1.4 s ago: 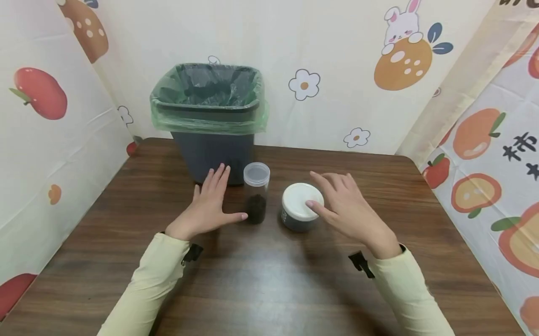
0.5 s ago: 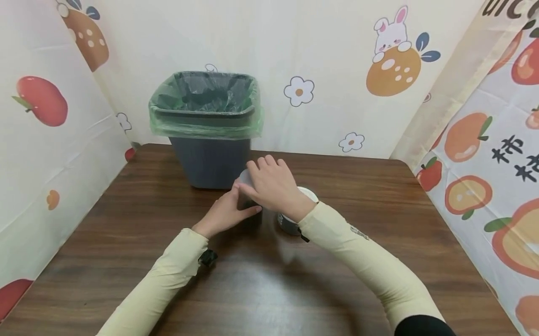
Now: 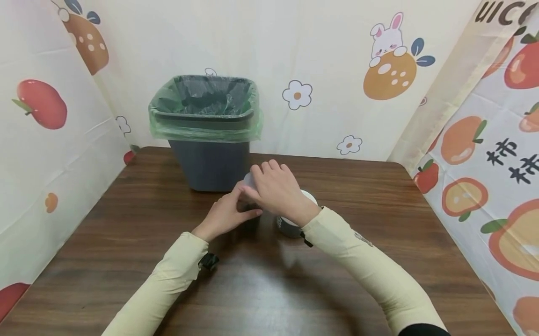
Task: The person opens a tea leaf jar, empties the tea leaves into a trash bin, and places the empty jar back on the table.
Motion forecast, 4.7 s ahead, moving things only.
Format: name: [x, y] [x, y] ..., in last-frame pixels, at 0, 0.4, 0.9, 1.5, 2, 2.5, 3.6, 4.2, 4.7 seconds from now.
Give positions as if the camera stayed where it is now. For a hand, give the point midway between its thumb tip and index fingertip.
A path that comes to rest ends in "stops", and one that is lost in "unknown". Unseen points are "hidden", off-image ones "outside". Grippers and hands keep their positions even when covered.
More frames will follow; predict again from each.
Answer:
tall clear tea leaf jar: [248, 204] [245, 199] [253, 202] [258, 211] [259, 212] [259, 216] [260, 220] stops
small translucent jar lid: [250, 180] [257, 187] [274, 195] [282, 205] [284, 209] [284, 213] [284, 217] stops
left hand: [256, 197] [253, 199] [257, 203] [262, 211] [264, 214] [263, 216] [265, 220] stops
right hand: [250, 182] [253, 187] [268, 200] [279, 209] [281, 215] [280, 218] [285, 221] [285, 228] [284, 216]

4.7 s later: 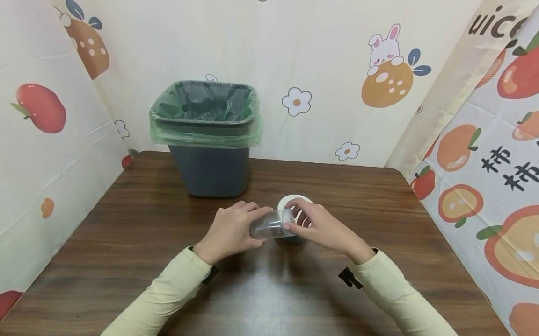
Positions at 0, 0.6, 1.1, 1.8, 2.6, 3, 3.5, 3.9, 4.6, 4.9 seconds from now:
small translucent jar lid: [288, 222] [286, 221] [287, 223] [288, 224] [288, 225] [289, 226] [290, 227] [293, 228] [306, 221] [314, 214]
right hand: [285, 221] [283, 218] [281, 224] [283, 219] [285, 221] [285, 229] [287, 233] [290, 233] [303, 225] [311, 216]

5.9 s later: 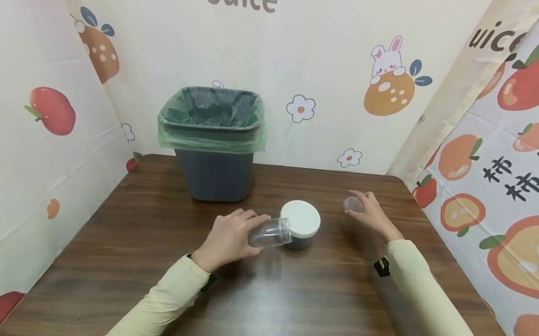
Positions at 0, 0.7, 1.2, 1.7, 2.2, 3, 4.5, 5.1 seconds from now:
tall clear tea leaf jar: [263, 234] [261, 233] [260, 233] [258, 231] [238, 211] [209, 151] [208, 98] [202, 97]
left hand: [264, 236] [262, 234] [261, 235] [259, 232] [240, 212] [214, 153] [212, 98] [208, 96]
right hand: [350, 202] [356, 211] [357, 213] [359, 212] [366, 190] [337, 135] [257, 106] [259, 105]

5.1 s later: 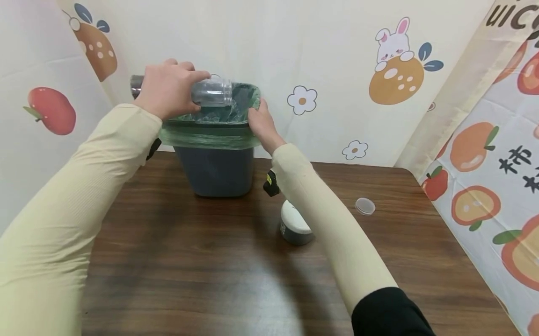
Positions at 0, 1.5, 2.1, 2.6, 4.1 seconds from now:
tall clear tea leaf jar: [195, 92] [187, 90] [183, 89] [182, 86] [181, 84]

